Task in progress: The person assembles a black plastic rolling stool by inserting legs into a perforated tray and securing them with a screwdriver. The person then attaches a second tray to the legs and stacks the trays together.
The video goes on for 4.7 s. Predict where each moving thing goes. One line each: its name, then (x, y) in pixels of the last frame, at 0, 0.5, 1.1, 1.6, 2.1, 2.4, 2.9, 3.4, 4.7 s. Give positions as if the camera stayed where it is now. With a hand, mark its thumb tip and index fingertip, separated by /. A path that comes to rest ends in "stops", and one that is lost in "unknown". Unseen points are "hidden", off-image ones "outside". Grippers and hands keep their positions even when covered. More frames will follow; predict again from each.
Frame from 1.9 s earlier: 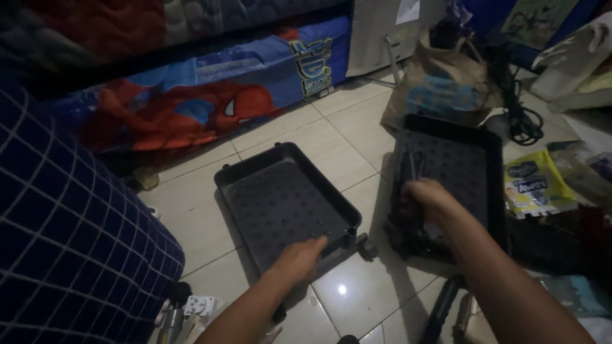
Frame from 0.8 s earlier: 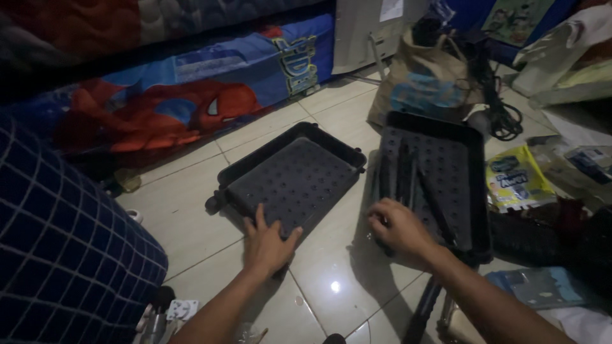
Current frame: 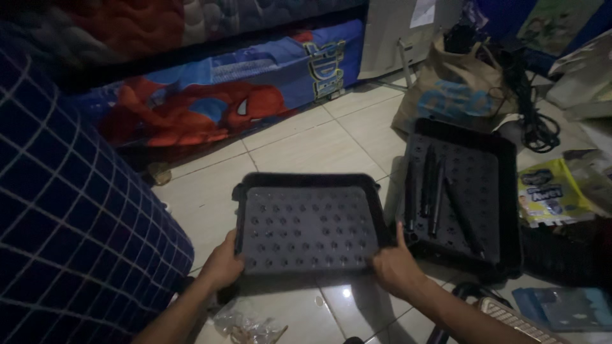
black perforated tray with wheels: (308, 227) (318, 236) (318, 238) (318, 238) (313, 240) (304, 245) (316, 240) (316, 235) (316, 234)
black plastic leg: (464, 220) (465, 211) (366, 193) (237, 233) (216, 240) (224, 242) (223, 256) (231, 237) (227, 232)
black plastic leg: (437, 201) (437, 201) hidden hidden hidden hidden hidden (441, 193) (448, 247)
left hand: (242, 255)/(239, 227) (250, 261)/(245, 234) (242, 264)/(235, 251) (234, 271)/(229, 252) (229, 271)/(225, 257) (231, 271)/(223, 260) (233, 275)/(226, 263) (243, 263)/(226, 253) (311, 283)/(310, 276)
right hand: (377, 267)/(378, 268) (461, 228)/(479, 219) (347, 213)/(347, 204) (229, 253)/(238, 246) (218, 273)/(225, 258) (187, 180)/(193, 141) (150, 214)/(161, 211) (436, 208)/(455, 202) (413, 266)/(417, 263)

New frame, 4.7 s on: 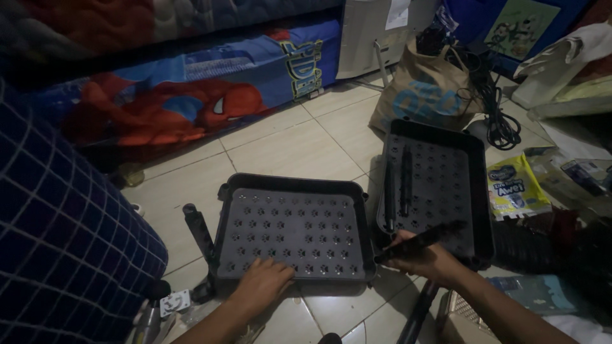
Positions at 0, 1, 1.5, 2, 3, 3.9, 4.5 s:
black plastic leg: (421, 241) (406, 246) (410, 240) (400, 238) stops
black plastic leg: (389, 196) (389, 196) (389, 196) (389, 184) (414, 142) (387, 164) (390, 163)
left hand: (290, 284)/(289, 276) (423, 252)/(423, 220) (423, 246)/(417, 225) (395, 253)/(394, 232) (373, 191)/(373, 173) (365, 189)/(365, 179) (368, 189)/(367, 178)
right hand: (389, 261)/(393, 258) (395, 251)/(388, 242) (391, 267)/(385, 263) (386, 197)/(396, 191) (393, 169)/(392, 156) (380, 181)/(374, 166) (381, 181)/(376, 168)

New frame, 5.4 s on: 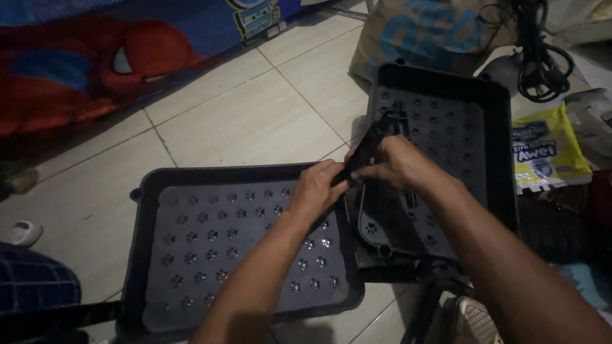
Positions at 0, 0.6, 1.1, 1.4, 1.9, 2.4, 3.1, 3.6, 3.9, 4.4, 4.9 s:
black perforated tray with wheels: (241, 250) (249, 250) (250, 261) (250, 261) (231, 268) (212, 267) (191, 271) (191, 271) (195, 270) (169, 233) (217, 235)
black plastic leg: (62, 315) (62, 315) (62, 315) (62, 315) (62, 315) (62, 315) (62, 315) (62, 315) (62, 315) (62, 315) (313, 266)
black plastic leg: (405, 158) (417, 170) (485, 91) (357, 111) outside outside outside outside outside outside outside
left hand: (347, 185)/(344, 169) (327, 205)/(315, 180) (111, 190)/(113, 147) (7, 167)/(7, 147) (124, 223)/(114, 193) (116, 216)/(110, 194) (70, 177)/(78, 159) (85, 176)/(86, 158) (101, 195)/(95, 178) (85, 248)/(65, 244) (198, 306)/(183, 288)
right hand: (359, 178)/(353, 160) (416, 206)/(425, 184) (491, 134)/(477, 140) (453, 79)/(467, 68) (103, 207)/(121, 182) (100, 210)/(107, 192) (108, 211)/(113, 197) (129, 215)/(134, 186) outside/(178, 312) (266, 260)/(247, 231) (307, 273)/(318, 255)

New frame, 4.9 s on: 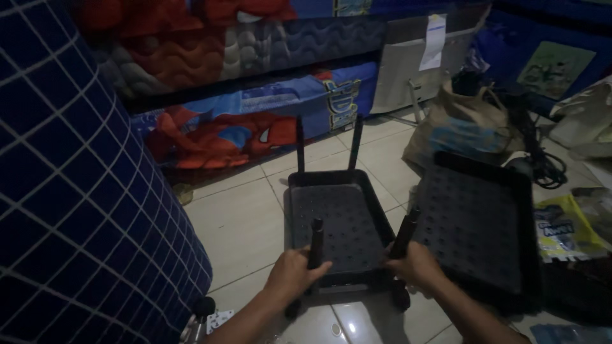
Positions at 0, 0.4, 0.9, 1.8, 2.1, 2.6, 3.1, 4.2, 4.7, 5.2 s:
black perforated tray with wheels: (337, 229) (345, 231) (352, 221) (356, 234) (356, 238) (354, 263) (355, 274) (362, 276) stops
black perforated tray: (473, 227) (473, 227) (473, 227) (495, 203) (494, 137) (366, 156) (361, 176) (355, 159) (357, 168) (352, 163)
black plastic leg: (403, 239) (420, 234) (431, 225) (430, 276) stops
black plastic leg: (315, 250) (322, 239) (324, 233) (325, 242) (323, 246) (312, 250) (311, 257) (313, 257) (323, 255) (319, 258)
left hand: (327, 265)/(313, 258) (340, 228)/(332, 242) (335, 222)/(332, 242) (338, 229)/(334, 248) (337, 230)/(332, 247) (334, 232)/(325, 224) (332, 238)/(327, 228) (290, 197)/(317, 203) (302, 199)/(321, 211) (300, 204)/(314, 204)
right hand: (384, 265)/(389, 258) (393, 215)/(395, 227) (394, 212)/(399, 227) (514, 249)/(507, 229) (531, 197)/(521, 163) (387, 214)/(365, 179) (379, 226)/(356, 192) (370, 223)/(353, 195) (462, 171)/(425, 203) (430, 193)/(410, 212)

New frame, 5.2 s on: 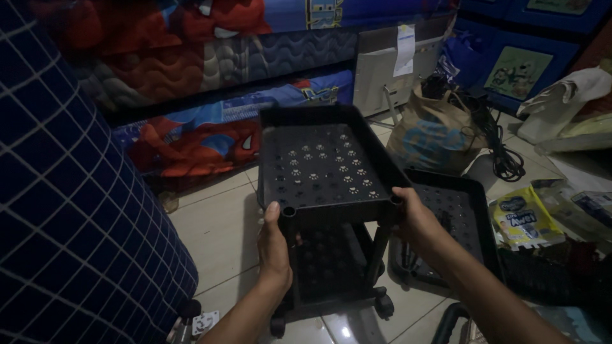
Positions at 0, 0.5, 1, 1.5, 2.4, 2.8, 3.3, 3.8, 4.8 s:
black perforated tray with wheels: (327, 263) (327, 263) (327, 263) (327, 263) (302, 266) (300, 247) (309, 238) (302, 259) (295, 252)
black perforated tray: (325, 164) (331, 164) (326, 170) (323, 166) (309, 176) (312, 173) (304, 168) (297, 177) (296, 166)
black plastic leg: (290, 253) (293, 260) (290, 267) (290, 267) hidden hidden hidden hidden hidden
left hand: (273, 205)/(289, 205) (276, 209)/(290, 206) (307, 128)/(288, 110) (324, 161)/(310, 149) (292, 209)/(236, 193) (243, 175)/(232, 160) (308, 210)/(279, 202) (238, 220)/(239, 205) (266, 221)/(237, 207)
right hand: (395, 189)/(380, 208) (399, 192)/(379, 210) (378, 136)/(370, 121) (352, 168)/(350, 157) (368, 176)/(398, 159) (429, 158)/(422, 152) (405, 174)/(398, 182) (329, 261)/(335, 241) (345, 245)/(347, 236)

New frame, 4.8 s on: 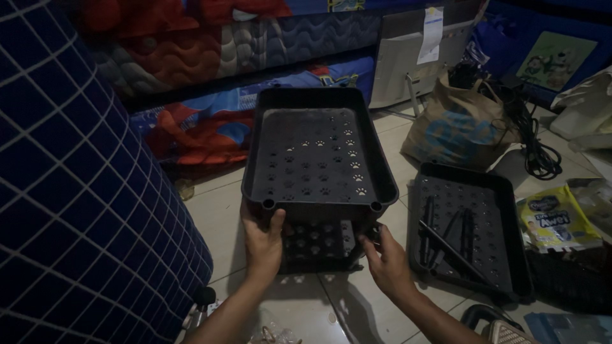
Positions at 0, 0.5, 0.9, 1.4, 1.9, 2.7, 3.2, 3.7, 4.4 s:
black perforated tray with wheels: (316, 244) (317, 243) (317, 246) (295, 260) (295, 260) (295, 260) (295, 260) (308, 257) (336, 273)
black perforated tray: (316, 155) (314, 154) (316, 155) (312, 155) (307, 158) (313, 169) (309, 155) (313, 161) (314, 188)
black plastic leg: (363, 237) (362, 237) (360, 239) (346, 248) (346, 248) (346, 248) (346, 248) (346, 248) hidden
black plastic leg: (273, 229) (271, 232) (272, 234) (268, 233) (259, 240) hidden hidden (272, 253) hidden
left hand: (283, 210)/(253, 195) (280, 214)/(254, 200) (283, 217)/(255, 202) (279, 231)/(257, 225) (271, 235)/(262, 230) (286, 129)/(283, 125) (299, 171)/(289, 165) (278, 191)/(260, 175) (247, 215)/(208, 177)
right hand: (362, 238)/(364, 229) (357, 233)/(359, 216) (355, 232)/(355, 222) (361, 238)/(393, 222) (264, 231)/(259, 198) (349, 135)/(339, 122) (323, 179)/(319, 167) (379, 179)/(371, 179) (424, 155)/(442, 147)

